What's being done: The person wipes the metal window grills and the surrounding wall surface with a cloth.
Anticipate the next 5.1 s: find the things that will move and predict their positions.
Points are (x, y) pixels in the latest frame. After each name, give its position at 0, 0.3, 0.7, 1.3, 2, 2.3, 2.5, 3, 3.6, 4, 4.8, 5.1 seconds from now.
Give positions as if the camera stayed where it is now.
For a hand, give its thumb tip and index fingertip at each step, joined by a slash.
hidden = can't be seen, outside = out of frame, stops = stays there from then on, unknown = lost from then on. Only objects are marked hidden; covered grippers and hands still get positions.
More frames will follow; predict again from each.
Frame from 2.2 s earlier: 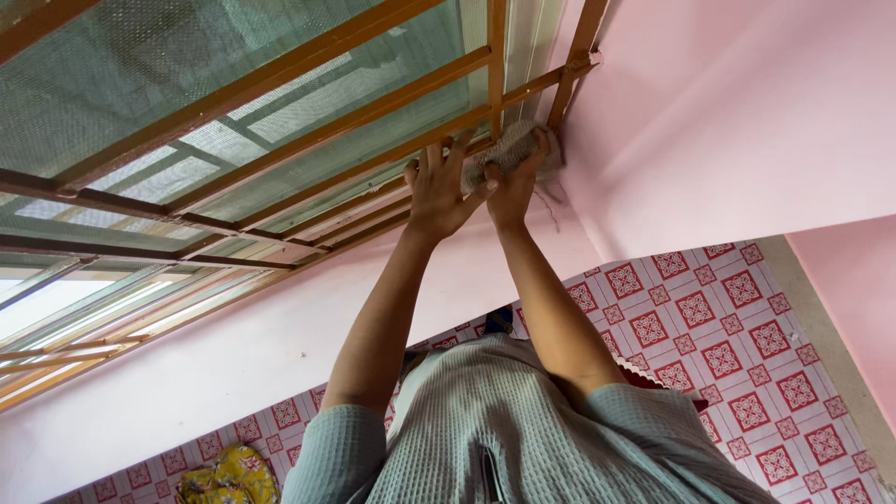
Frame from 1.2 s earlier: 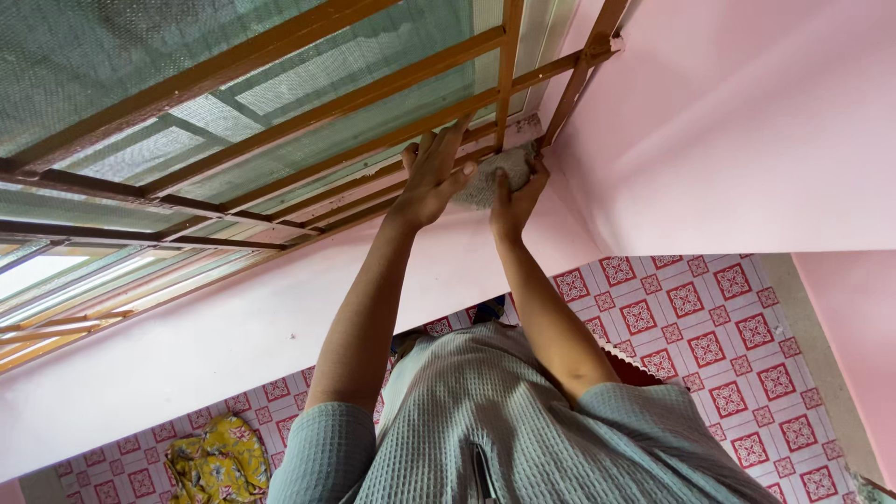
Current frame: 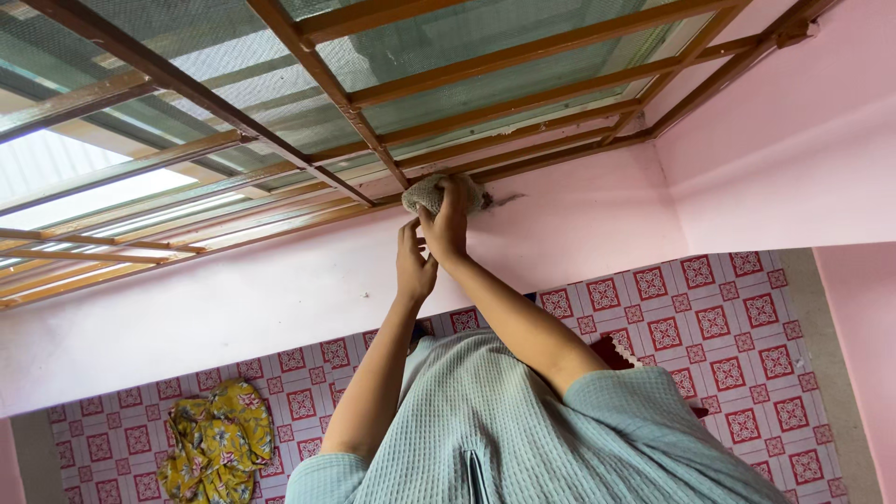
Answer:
grey knitted cleaning cloth: (440, 195) (461, 197) (527, 174) (654, 138) (776, 21) (704, 32) (810, 27) (683, 64) (549, 86) (520, 102) (649, 77) (633, 63)
left hand: (438, 247)/(419, 216) (470, 238)/(448, 204) (516, 226)/(507, 188) (584, 193)/(578, 161) (693, 79)/(669, 54) (669, 62)/(632, 48) (652, 52)/(607, 31) (635, 106)/(571, 38) (492, 131)/(478, 105) (429, 130)/(431, 116) (575, 147)/(581, 109) (578, 150)/(561, 105)
right hand: (422, 207)/(438, 182) (465, 207)/(470, 179) (510, 192)/(521, 160) (649, 149)/(677, 113) (759, 60)/(814, 2) (633, 70)/(644, 28) (741, 36)/(748, 6) (620, 83)/(652, 34) (487, 127)/(488, 65) (465, 148)/(452, 90) (577, 96)/(579, 49) (606, 93)/(582, 38)

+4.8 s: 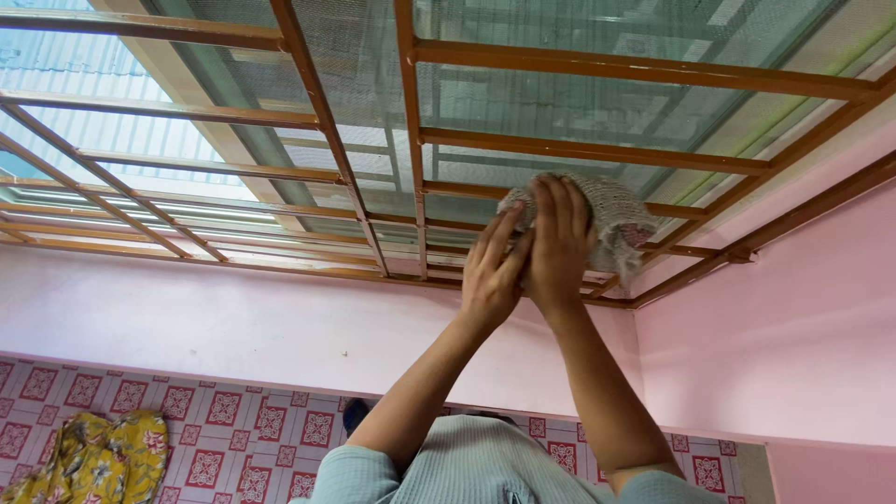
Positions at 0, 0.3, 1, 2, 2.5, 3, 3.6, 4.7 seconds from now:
grey knitted cleaning cloth: (581, 218) (574, 206) (675, 173) (494, 165) (624, 184) (446, 203) (258, 121) (295, 169)
left hand: (523, 255)/(532, 227) (526, 259)/(516, 218) (482, 201)/(473, 174) (482, 210)/(459, 157) (496, 214)/(501, 178) (409, 230)/(409, 206) (276, 146)/(259, 127) (313, 200)/(300, 177)
right hand: (529, 215)/(535, 182) (553, 222)/(539, 176) (627, 166)/(635, 125) (431, 177)/(418, 134) (577, 174)/(635, 141) (450, 205)/(464, 172) (257, 141)/(270, 96) (302, 176)/(326, 138)

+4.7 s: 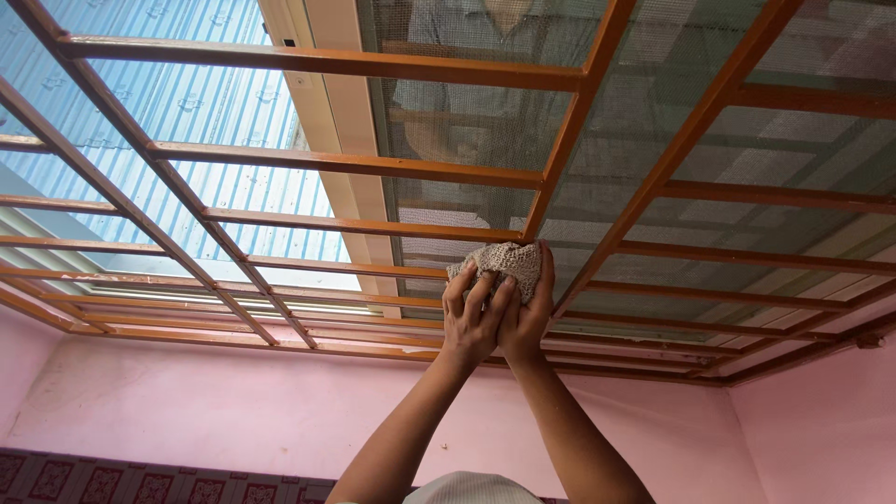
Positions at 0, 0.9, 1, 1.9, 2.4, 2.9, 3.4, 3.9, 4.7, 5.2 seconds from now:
grey knitted cleaning cloth: (504, 269) (461, 266) (429, 273) (406, 316) (327, 286) (321, 282) (441, 288) (436, 285) (337, 283) (345, 287)
left hand: (512, 297)/(511, 277) (436, 296)/(441, 284) (389, 289)/(399, 288) (400, 337)/(409, 326) (286, 295)/(293, 293) (283, 291)/(308, 274) (431, 302)/(432, 281) (438, 282)/(427, 252) (293, 285)/(277, 255) (347, 303)/(325, 290)
right hand: (516, 277)/(545, 242) (457, 264)/(467, 246) (432, 265)/(438, 246) (384, 328)/(372, 312) (254, 275)/(256, 247) (256, 292)/(236, 258) (422, 304)/(416, 260) (442, 328)/(436, 289) (288, 300)/(285, 255) (341, 302)/(321, 299)

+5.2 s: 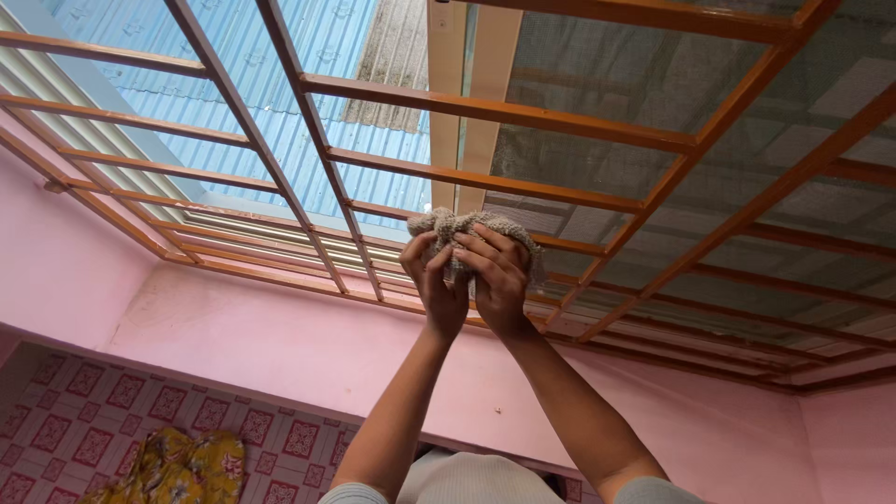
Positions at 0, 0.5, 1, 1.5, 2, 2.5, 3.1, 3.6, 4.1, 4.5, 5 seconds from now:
grey knitted cleaning cloth: (473, 241) (612, 216) (618, 251) (613, 193) (535, 203) (392, 194) (380, 183) (337, 180) (477, 230) (503, 195) (371, 171)
left hand: (471, 257)/(452, 241) (644, 235)/(663, 203) (642, 259)/(659, 238) (607, 226)/(624, 199) (347, 192)/(330, 159) (266, 162)/(313, 132) (258, 160)/(297, 169) (269, 157)/(296, 167) (281, 169)/(297, 186) (282, 171)/(298, 189) (271, 174)/(293, 193)
right hand: (469, 254)/(454, 248) (666, 234)/(676, 195) (657, 254)/(668, 224) (632, 219)/(632, 197) (513, 219)/(516, 171) (319, 216)/(345, 156) (354, 195)/(329, 158) (296, 177)/(273, 142) (475, 230)/(464, 210) (478, 185)/(469, 145) (347, 164)/(324, 136)

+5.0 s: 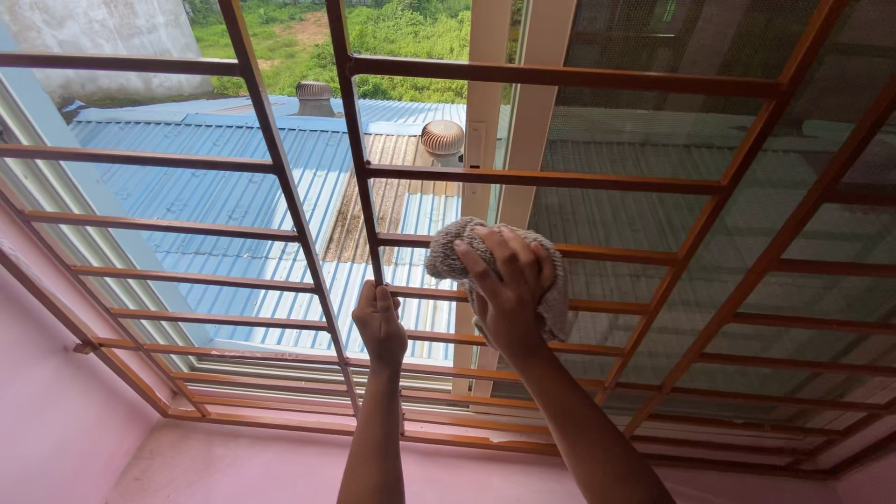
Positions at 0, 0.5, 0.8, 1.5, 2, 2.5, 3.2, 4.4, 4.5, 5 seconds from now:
grey knitted cleaning cloth: (497, 270) (394, 293) (387, 307) (392, 346) (421, 382) (400, 366) (423, 361) (503, 382) (531, 384) (483, 367)
left hand: (380, 286)/(393, 301) (341, 300)/(373, 287) (353, 315)/(367, 311) (345, 351)/(332, 336) (382, 403)/(373, 401) (362, 365)/(346, 361) (408, 363)/(379, 348) (516, 405)/(495, 386) (537, 413)/(520, 391) (478, 386)/(460, 366)
right hand: (472, 268)/(461, 248) (342, 308)/(323, 293) (344, 332)/(329, 323) (383, 360)/(372, 340) (400, 404)/(381, 396) (405, 373)/(389, 364) (432, 370)/(417, 354) (518, 393)/(511, 377) (542, 396)/(536, 380) (507, 388)/(498, 373)

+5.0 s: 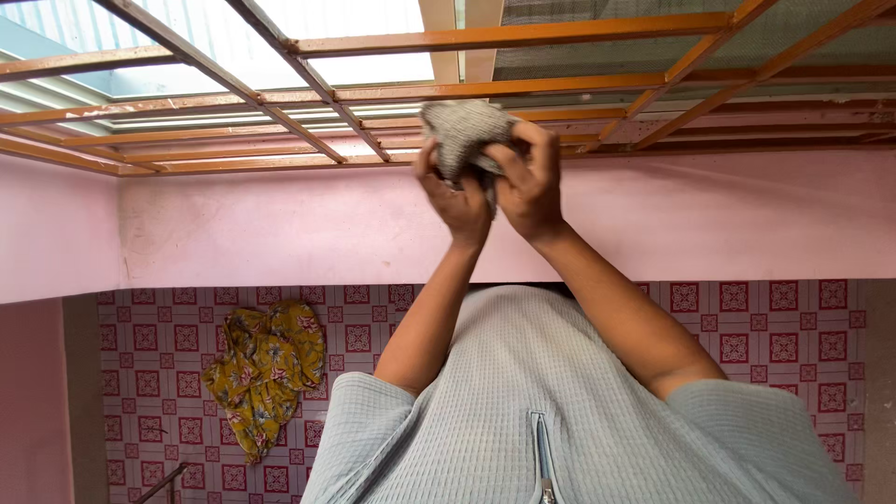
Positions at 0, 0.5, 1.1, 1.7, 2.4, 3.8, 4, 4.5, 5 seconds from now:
grey knitted cleaning cloth: (468, 137) (483, 135) (605, 131) (469, 154) (633, 172) (824, 119) (824, 121) (853, 81) outside
left hand: (463, 162)/(435, 138) (484, 132)/(473, 103) (591, 131)/(606, 100) (467, 175)/(464, 151) (615, 190)/(603, 150) (759, 100)/(741, 99) (716, 113)/(731, 93) (753, 142)/(768, 98) (746, 142)/(772, 74)
right hand: (503, 162)/(488, 146) (501, 144)/(493, 112) (626, 142)/(626, 120) (486, 180)/(477, 168) (646, 198)/(643, 175) (779, 145)/(850, 106) (776, 144)/(838, 110) (792, 111)/(884, 54) (855, 23)/outside

